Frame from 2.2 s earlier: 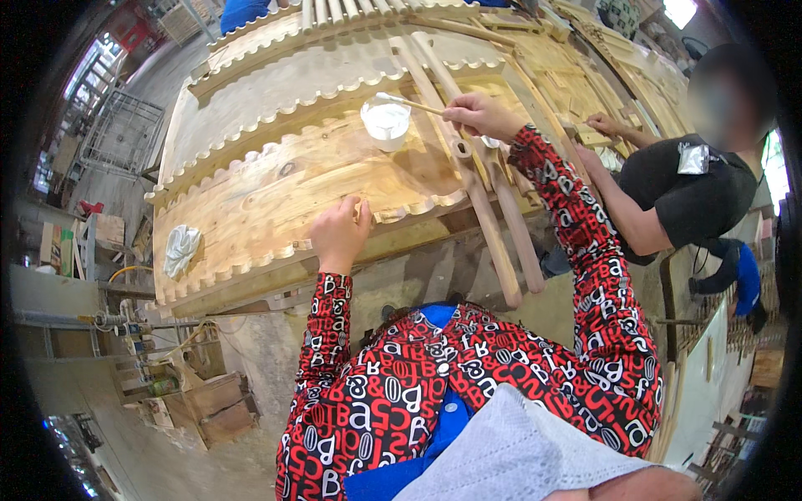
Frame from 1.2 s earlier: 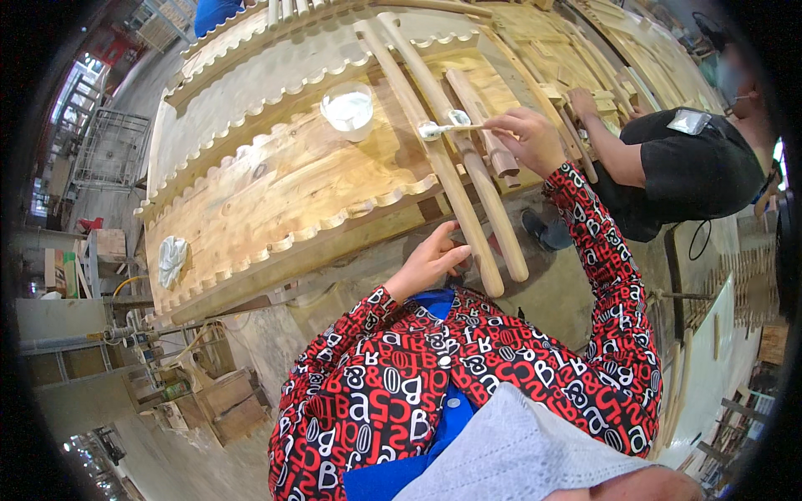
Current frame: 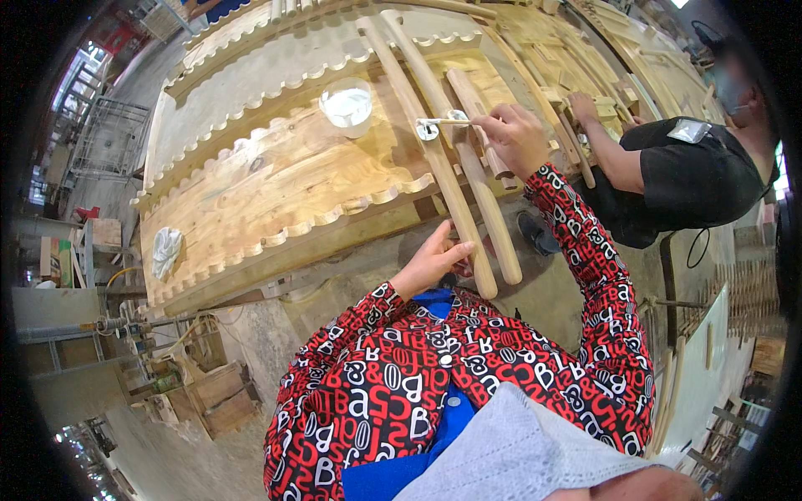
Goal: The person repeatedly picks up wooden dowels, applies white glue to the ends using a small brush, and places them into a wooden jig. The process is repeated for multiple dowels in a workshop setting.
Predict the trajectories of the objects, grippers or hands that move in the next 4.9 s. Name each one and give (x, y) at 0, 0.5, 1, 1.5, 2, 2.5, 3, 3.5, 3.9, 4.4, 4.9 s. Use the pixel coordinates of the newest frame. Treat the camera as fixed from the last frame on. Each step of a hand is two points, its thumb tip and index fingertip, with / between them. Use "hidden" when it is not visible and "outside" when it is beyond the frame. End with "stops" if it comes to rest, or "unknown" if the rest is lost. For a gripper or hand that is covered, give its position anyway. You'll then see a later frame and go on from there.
small glue brush: (449, 121) (446, 126) (427, 125) (403, 126) (375, 127) (358, 179) stops
long wooden dowel with socket: (431, 142) (431, 142) (431, 142) (431, 142) (431, 142) (431, 142) (422, 160) (427, 168) (463, 166) (531, 163) (596, 130)
long wooden dowel with socket: (460, 132) (460, 132) (460, 132) (460, 132) (460, 132) (460, 132) (460, 132) (460, 132) (497, 158) (550, 151) (591, 110)
short wooden pieces: (475, 113) (475, 113) (475, 113) (475, 113) (475, 113) (475, 139) (487, 137) (539, 133) (538, 142) stops
left hand: (471, 243)/(468, 226) (469, 247)/(465, 225) (475, 251)/(468, 224) (476, 255)/(471, 226) (462, 267)/(466, 254) (418, 286)/(428, 272) (455, 243)/(455, 231) (454, 251)/(444, 234) (484, 243)/(471, 218) (528, 219)/(520, 213) (544, 250)/(544, 259)
right hand: (490, 132)/(479, 125) (489, 134)/(479, 130) (428, 120)/(431, 120) (440, 117)/(444, 116) (409, 161)/(416, 153) (460, 202)/(474, 185) (513, 176)/(513, 166) (556, 193)/(569, 176) (507, 272)/(496, 233) (556, 214)/(542, 212) (559, 309)/(554, 311)

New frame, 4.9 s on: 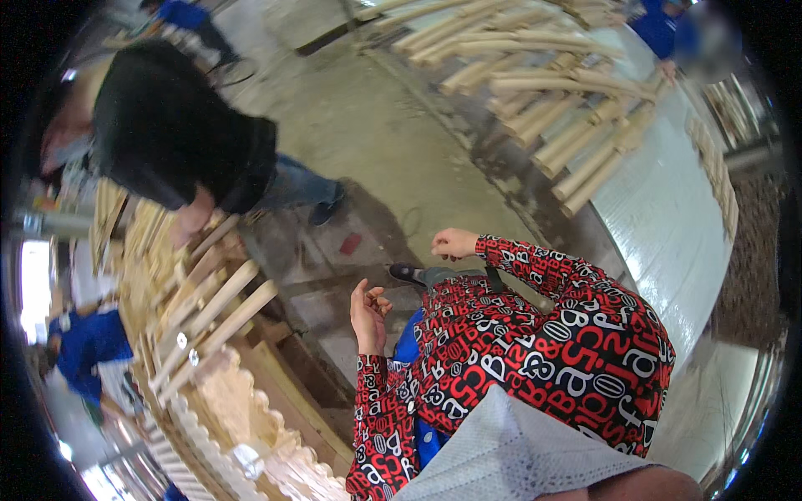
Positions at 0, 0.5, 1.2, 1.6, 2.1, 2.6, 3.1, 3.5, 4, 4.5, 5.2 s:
long wooden dowel with socket: hidden (500, 91) (470, 102) (283, 146) (242, 390) (213, 414) (221, 438) (230, 439) (229, 418) outside outside
long wooden dowel with socket: hidden (488, 88) (459, 90) (271, 118) (226, 363) (208, 389) (215, 397) (205, 396) (204, 387) outside outside
short wooden pieces: hidden hidden (514, 37) (321, 79) (239, 347) (167, 422) (177, 416) stops
pair of long wooden dowels: hidden outside outside outside outside outside outside outside outside outside (359, 92)
short wooden pieces: hidden (465, 27) (465, 27) hidden hidden hidden hidden hidden hidden hidden (401, 62)
left hand: (352, 281)/(364, 273) (366, 269)/(367, 263) (414, 203)/(399, 200) (414, 107)/(338, 120) (243, 345)/(224, 341) (191, 431)/(191, 419) (242, 415)/(238, 425) (253, 364)/(253, 353) (243, 338)/(246, 331) (257, 380)/(251, 356) (290, 329)/(296, 324)
right hand: (427, 253)/(429, 254) (490, 125)/(470, 113) (488, 99)/(454, 86) (306, 135)/(250, 111) (310, 251)/(268, 248) (193, 383)/(183, 376) (247, 324)/(262, 328) (260, 309)/(236, 306) (255, 310)/(231, 310) (272, 318)/(240, 311) (390, 84)/(347, 65)

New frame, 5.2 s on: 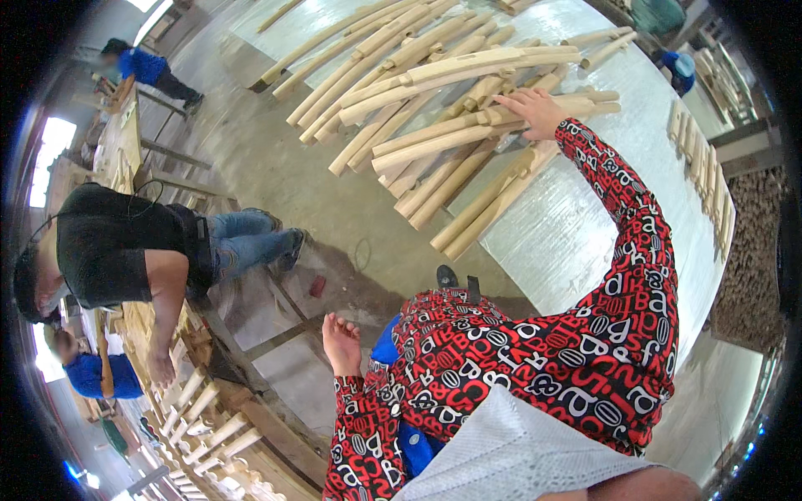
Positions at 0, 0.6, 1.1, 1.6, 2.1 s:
pair of long wooden dowels: (495, 125) (230, 360) hidden outside (164, 489)
short wooden pieces: (539, 110) (326, 238) (202, 496) (160, 423) (159, 426)
left hand: (323, 316)/(332, 314) (376, 304)/(337, 264) (221, 474)/(209, 451) outside (178, 479)/(179, 472)
right hand: (520, 128)/(488, 90) (340, 266)/(279, 206) (243, 462)/(212, 448) (171, 404)/(168, 388) (191, 429)/(206, 435)

